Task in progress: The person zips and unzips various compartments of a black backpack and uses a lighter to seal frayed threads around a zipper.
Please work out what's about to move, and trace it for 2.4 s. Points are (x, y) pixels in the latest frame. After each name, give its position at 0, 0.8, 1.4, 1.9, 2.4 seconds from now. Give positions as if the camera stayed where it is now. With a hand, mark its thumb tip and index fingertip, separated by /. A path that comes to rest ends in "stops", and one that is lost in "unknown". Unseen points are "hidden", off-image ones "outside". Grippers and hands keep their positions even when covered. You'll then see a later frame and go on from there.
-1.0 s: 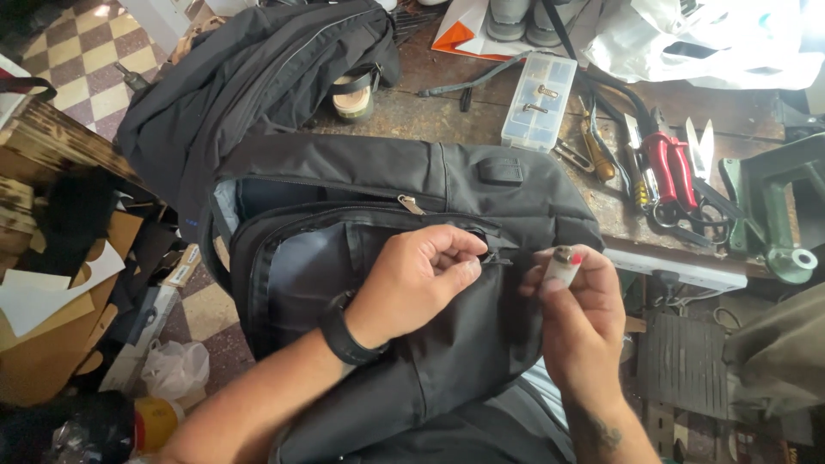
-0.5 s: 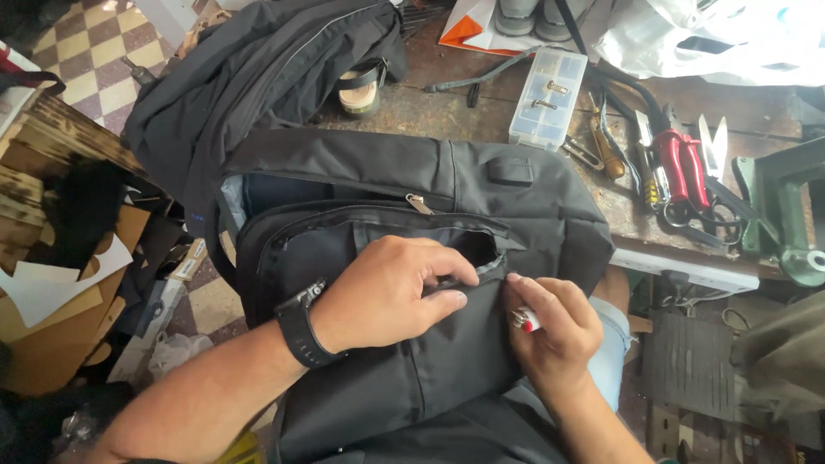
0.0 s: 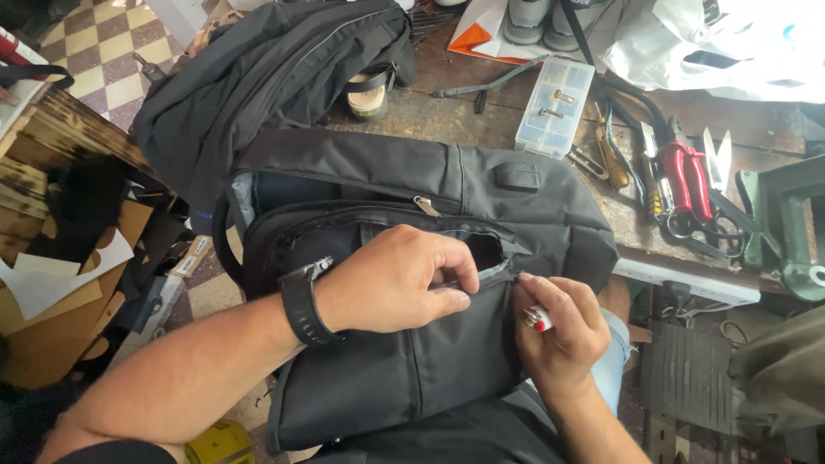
black backpack with grey lining: (415, 277) (415, 279) (410, 272) (408, 261) (360, 288)
white lighter with red button: (538, 320) (551, 307) (534, 304) (539, 298) (432, 342)
left hand: (464, 300)/(472, 294) (464, 274)/(491, 279) (418, 297)/(434, 305) (325, 330)/(349, 304) (246, 401)/(282, 381)
right hand: (523, 284)/(528, 277) (535, 280)/(544, 271) (506, 286)/(506, 283) (514, 286)/(517, 274) (416, 316)/(410, 295)

